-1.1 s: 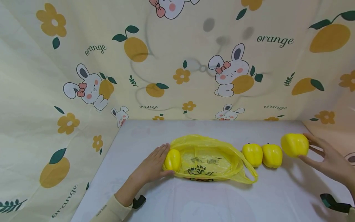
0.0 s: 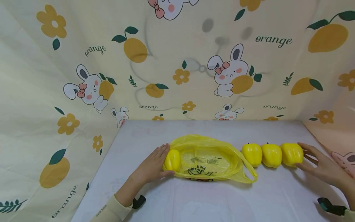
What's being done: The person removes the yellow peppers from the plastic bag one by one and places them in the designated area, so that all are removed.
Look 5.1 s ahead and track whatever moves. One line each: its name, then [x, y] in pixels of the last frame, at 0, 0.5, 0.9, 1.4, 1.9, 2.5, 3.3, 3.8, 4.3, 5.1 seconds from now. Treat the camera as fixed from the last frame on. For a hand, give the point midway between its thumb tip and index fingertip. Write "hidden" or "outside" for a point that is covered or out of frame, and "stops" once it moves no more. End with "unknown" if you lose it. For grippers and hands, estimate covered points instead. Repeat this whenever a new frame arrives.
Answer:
right hand: [299, 153] [299, 153] [298, 153] [290, 146] [271, 146] [246, 148] [226, 149] [212, 152] [198, 156] [185, 159]

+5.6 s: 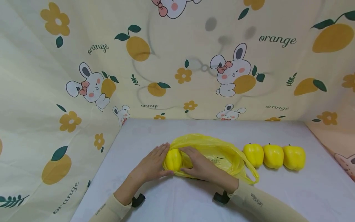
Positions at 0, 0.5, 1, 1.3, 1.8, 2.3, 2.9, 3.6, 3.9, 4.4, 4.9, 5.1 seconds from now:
yellow pepper: [174, 160] [174, 160] [173, 160] [173, 160] [176, 159] [182, 158] [194, 155] [208, 151] [216, 148] [230, 144] [240, 142] [245, 141]
right hand: [182, 160] [180, 160] [179, 160] [179, 160] [182, 159] [188, 159] [201, 155] [215, 151] [223, 149] [237, 146] [248, 143] [251, 142]

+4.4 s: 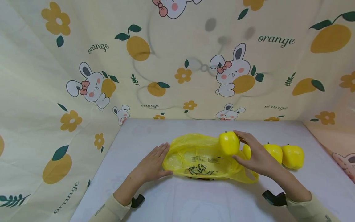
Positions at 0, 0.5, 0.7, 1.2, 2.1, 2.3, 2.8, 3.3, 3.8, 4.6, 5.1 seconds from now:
yellow pepper: [229, 143] [240, 141] [244, 140] [255, 136] [273, 135] [278, 135] [291, 137] [303, 139] [314, 143] [318, 152] hidden
right hand: [236, 145] [247, 143] [250, 142] [262, 139] [280, 137] [284, 137] [299, 138] [311, 139] [324, 141] [330, 150] unknown

